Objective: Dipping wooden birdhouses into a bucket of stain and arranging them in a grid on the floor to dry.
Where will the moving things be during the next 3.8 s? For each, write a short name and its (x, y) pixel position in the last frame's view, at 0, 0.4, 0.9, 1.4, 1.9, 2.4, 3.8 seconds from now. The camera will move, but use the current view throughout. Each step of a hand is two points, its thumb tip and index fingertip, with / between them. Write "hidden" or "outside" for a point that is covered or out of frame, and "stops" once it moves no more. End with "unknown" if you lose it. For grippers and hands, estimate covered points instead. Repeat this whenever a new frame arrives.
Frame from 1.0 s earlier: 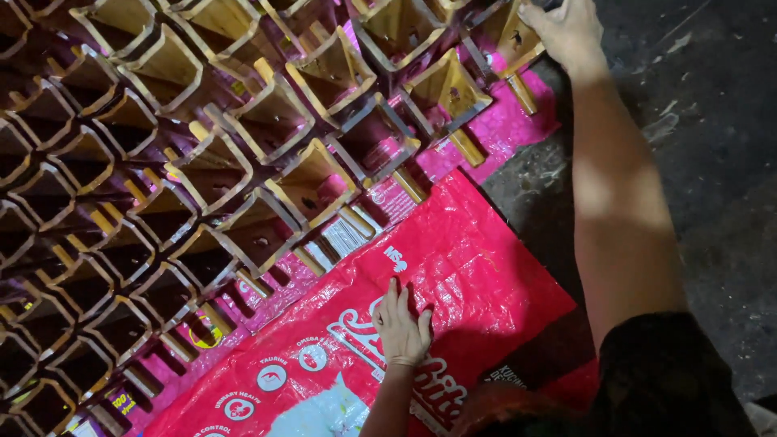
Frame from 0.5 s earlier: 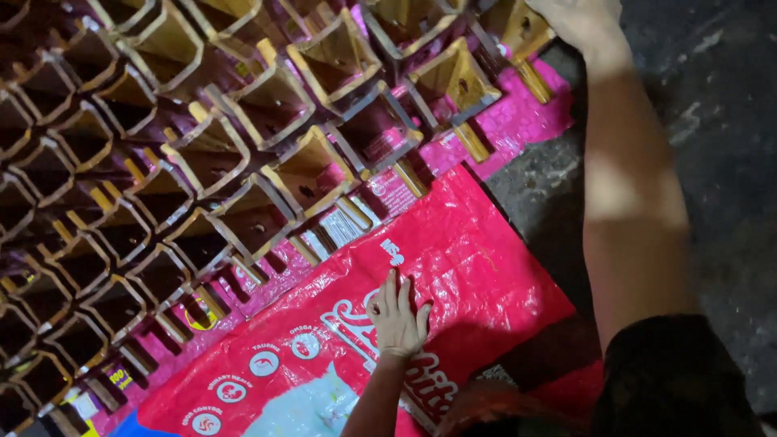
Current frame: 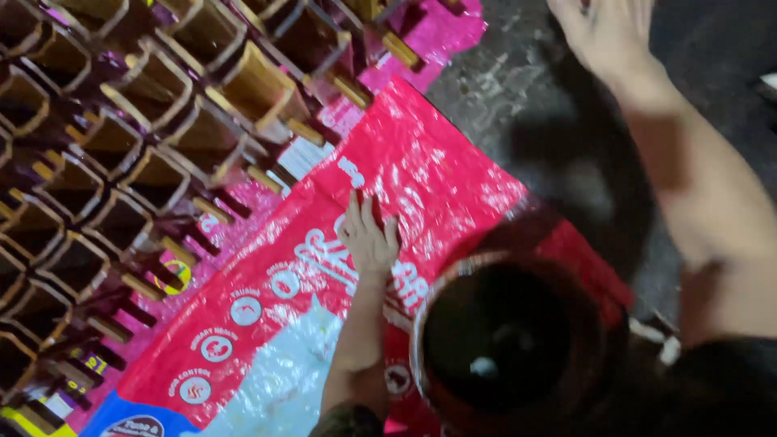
bucket of dark stain: (507, 342) (507, 342) (507, 342) (504, 321) (500, 329) (511, 365) (498, 361)
left hand: (392, 214)/(367, 194) (370, 264)/(374, 247) outside/(275, 430) outside outside outside (410, 385)/(414, 383)
right hand: (575, 22)/(594, 24) (685, 284)/(682, 265) (583, 374)/(602, 352) (561, 378)/(572, 370) (555, 391)/(567, 379) (564, 432)/(562, 424) (602, 389)/(582, 383)

